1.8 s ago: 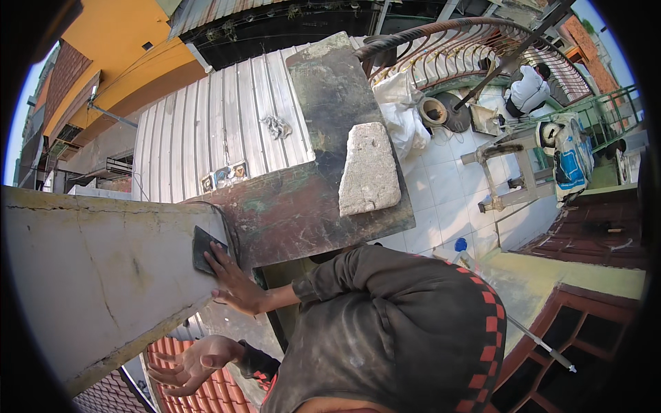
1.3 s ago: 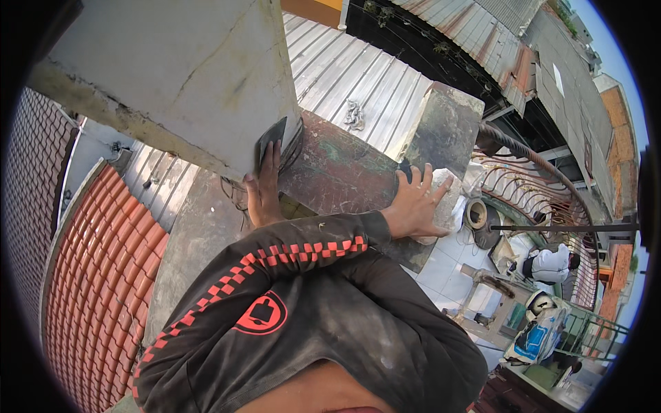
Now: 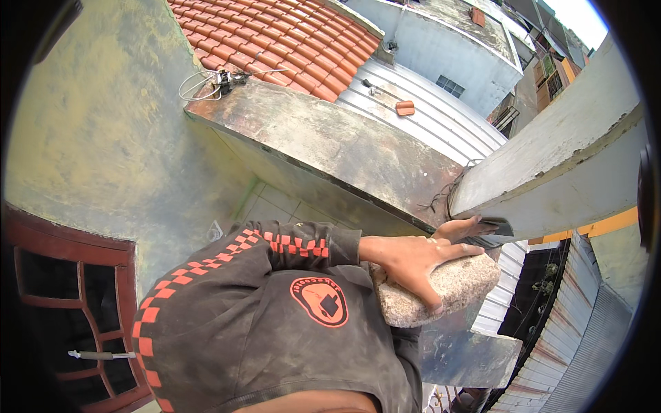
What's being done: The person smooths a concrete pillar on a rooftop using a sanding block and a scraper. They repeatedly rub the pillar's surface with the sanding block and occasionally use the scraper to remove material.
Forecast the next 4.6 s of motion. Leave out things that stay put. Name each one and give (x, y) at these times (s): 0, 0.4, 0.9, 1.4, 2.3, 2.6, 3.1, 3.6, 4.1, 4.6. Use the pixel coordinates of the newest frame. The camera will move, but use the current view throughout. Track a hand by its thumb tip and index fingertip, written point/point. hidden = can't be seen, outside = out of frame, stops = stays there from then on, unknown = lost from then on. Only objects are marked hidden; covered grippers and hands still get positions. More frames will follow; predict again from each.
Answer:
rough grey concrete block: (442, 288) (291, 133) (253, 107) (255, 94) stops
folded dark grey sandpaper: (495, 226) (496, 233) (495, 241) (505, 236) (480, 227) (484, 229) (500, 246) (501, 251) (502, 248) (502, 245)
left hand: (427, 309)/(474, 246) (298, 148)/(299, 100) (252, 113)/(254, 77) (379, 148)/(380, 117) (482, 193)/(482, 121) (468, 209)/(481, 146) (486, 228)/(504, 155) (491, 227)/(510, 161) stops
right hand: (480, 217)/(496, 229) (486, 223)/(497, 234) (480, 226)/(493, 234) (487, 223)/(495, 232) (476, 224)/(489, 235) (477, 224)/(488, 234) (474, 227)/(490, 237) (469, 226)/(489, 237) (470, 226)/(490, 236) (477, 226)/(497, 236)

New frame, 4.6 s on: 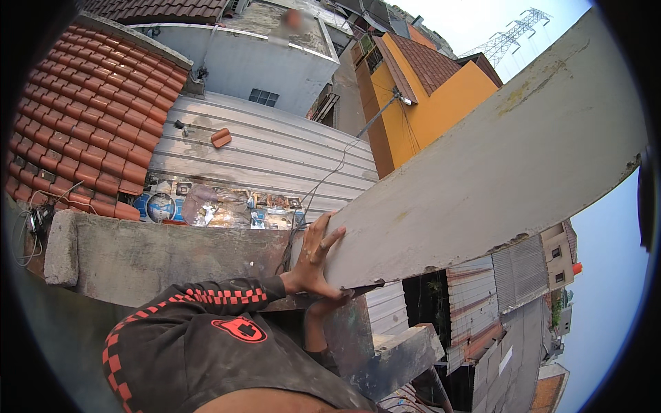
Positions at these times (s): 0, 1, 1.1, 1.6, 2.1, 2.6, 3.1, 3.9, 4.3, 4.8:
folded dark grey sandpaper: (364, 288) (357, 294) (369, 294) (357, 294) (372, 287) (368, 290) (363, 284) (376, 284) (365, 283) (376, 284)
right hand: (328, 286)/(353, 279) (333, 289)/(358, 282) (344, 288)/(367, 281) (334, 290)/(358, 282) (347, 289)/(368, 281) (333, 291)/(356, 280) (328, 292)/(351, 283) (329, 288)/(364, 285) (334, 289)/(358, 282) (339, 290)/(366, 284)

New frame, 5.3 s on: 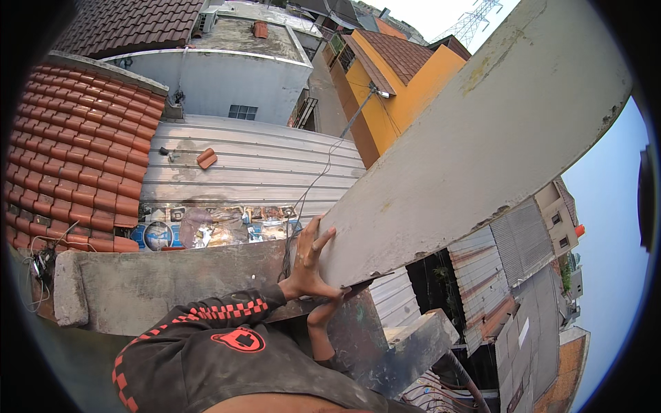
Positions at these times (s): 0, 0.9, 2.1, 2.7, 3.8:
folded dark grey sandpaper: (358, 287) (359, 281) (347, 286) (362, 270) (379, 257)
left hand: (342, 286)/(330, 227) (342, 287)/(328, 227) (338, 285)/(324, 226) (331, 282)/(309, 219) (194, 256)/(178, 106)
right hand: (329, 290)/(358, 278) (331, 289)/(354, 279) (325, 290)/(357, 279) (331, 283)/(349, 270) (350, 267)/(372, 258)

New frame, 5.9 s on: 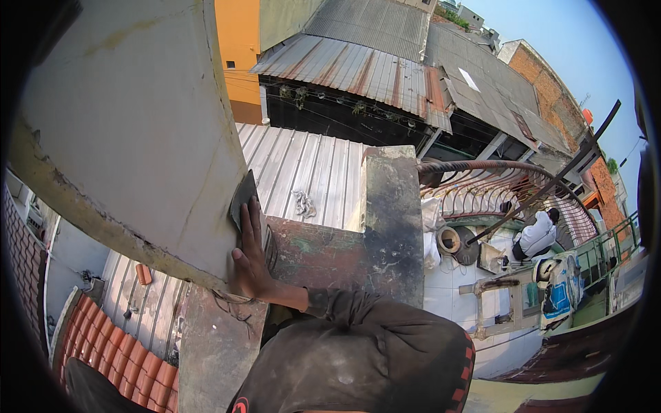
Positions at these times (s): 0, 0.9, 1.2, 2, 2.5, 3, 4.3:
folded dark grey sandpaper: (244, 200) (239, 207) (234, 219) (227, 218) (223, 196) (220, 209) (219, 198)
right hand: (233, 264)/(240, 219) (226, 264)/(237, 215) (225, 266)/(235, 218) (220, 271)/(226, 226) (214, 260)/(221, 210) (212, 264)/(219, 216) (213, 254)/(212, 201)

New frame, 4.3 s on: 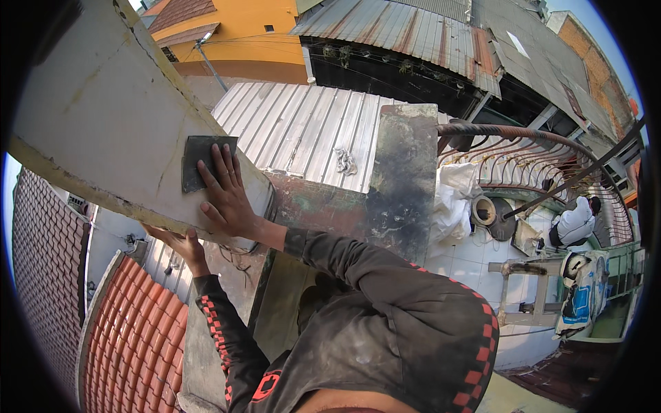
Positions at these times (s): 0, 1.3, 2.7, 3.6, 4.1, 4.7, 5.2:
folded dark grey sandpaper: (209, 163) (234, 226) (342, 316) (316, 348) (282, 363) (350, 344) (399, 319)
left hand: (190, 230)/(140, 218) (205, 218)/(143, 206) (342, 315)/(337, 320) (307, 356)/(312, 352) (274, 368)/(280, 352) (345, 349)/(356, 324) (407, 321)/(385, 299)
right hand: (204, 210)/(203, 166) (226, 256)/(228, 226) (412, 318)/(410, 307) (330, 354)/(329, 344) (394, 327)/(399, 317) (413, 336)/(415, 332) (423, 315)/(420, 313)

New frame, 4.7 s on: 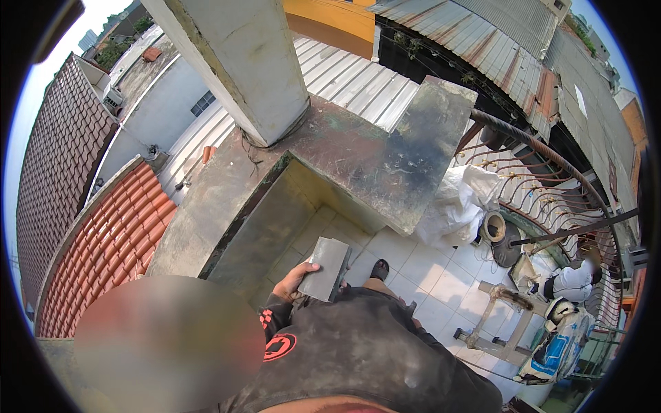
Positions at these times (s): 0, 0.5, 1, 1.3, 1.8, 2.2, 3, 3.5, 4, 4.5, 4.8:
folded dark grey sandpaper: (324, 268) (381, 265) (393, 226) (386, 190) (381, 189) (373, 198) (362, 215) (364, 217) (362, 214) (357, 207) (356, 205)
left hand: (318, 268)/(338, 253) (388, 266)/(374, 243) (398, 228)/(381, 206) (392, 212)/(398, 188) (395, 205)/(397, 180) (398, 213)/(394, 190) (391, 224)/(380, 206) (392, 225)/(382, 208) (390, 223)/(379, 206) (387, 219)/(375, 202) (385, 217)/(373, 201)
right hand: (387, 312)/(391, 310) (404, 294)/(402, 294) (420, 268)/(416, 268) (444, 231)/(440, 229) (462, 147)/(459, 137) (442, 135)/(435, 123) (453, 149)/(442, 145) (454, 150)/(443, 147) (451, 146)/(440, 142) (448, 142)/(438, 137) (448, 140)/(437, 135)

